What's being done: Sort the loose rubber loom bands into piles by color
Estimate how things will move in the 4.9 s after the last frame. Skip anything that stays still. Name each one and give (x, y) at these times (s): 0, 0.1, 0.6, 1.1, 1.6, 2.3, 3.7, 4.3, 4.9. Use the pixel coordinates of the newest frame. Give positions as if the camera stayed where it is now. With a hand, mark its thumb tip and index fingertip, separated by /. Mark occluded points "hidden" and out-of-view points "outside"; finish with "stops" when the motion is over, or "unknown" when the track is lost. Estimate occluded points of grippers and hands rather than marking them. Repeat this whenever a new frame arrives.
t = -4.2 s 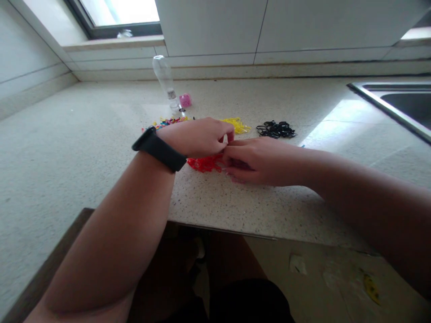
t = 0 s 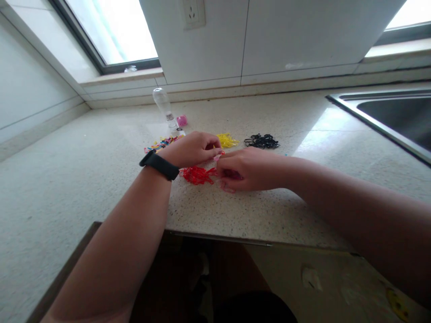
pale pink loom band: (218, 161) (217, 160) (217, 160) (216, 173) (216, 172) (216, 181) (217, 185) stops
left hand: (220, 152)/(218, 156) (220, 152)/(218, 156) (221, 151)/(218, 155) (220, 153)/(218, 155) (220, 154)/(220, 156) (224, 155)/(220, 158) (221, 159)/(220, 159) (222, 161)/(222, 158) (220, 162)/(222, 158)
right hand: (226, 185)/(230, 181) (226, 184)/(229, 180) (225, 182)/(227, 179) (225, 180)/(224, 177) (221, 178)/(213, 174) (223, 182)/(217, 182) stops

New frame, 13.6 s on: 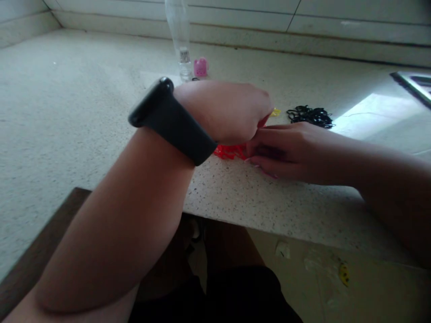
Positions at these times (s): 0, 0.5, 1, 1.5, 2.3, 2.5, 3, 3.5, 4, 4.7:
left hand: (251, 127)/(256, 132) (260, 127)/(259, 127) (260, 129)/(253, 130) (261, 126)/(254, 129) (248, 129)/(246, 128) (249, 129)/(247, 128) (258, 126)/(250, 126) (263, 118)/(258, 116) (266, 110)/(267, 110) (266, 113)/(269, 115)

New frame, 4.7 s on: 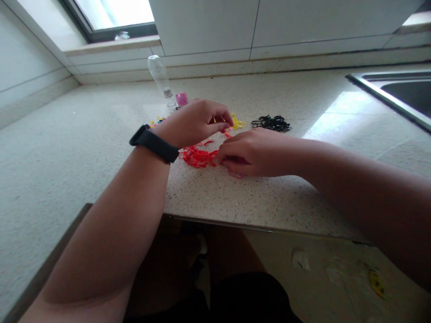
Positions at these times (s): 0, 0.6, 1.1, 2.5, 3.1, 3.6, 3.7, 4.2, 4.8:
left hand: (227, 128)/(232, 129) (229, 130)/(234, 130) (229, 129)/(231, 130) (225, 136)/(228, 138) (227, 135)/(230, 140) (226, 137)/(226, 140) stops

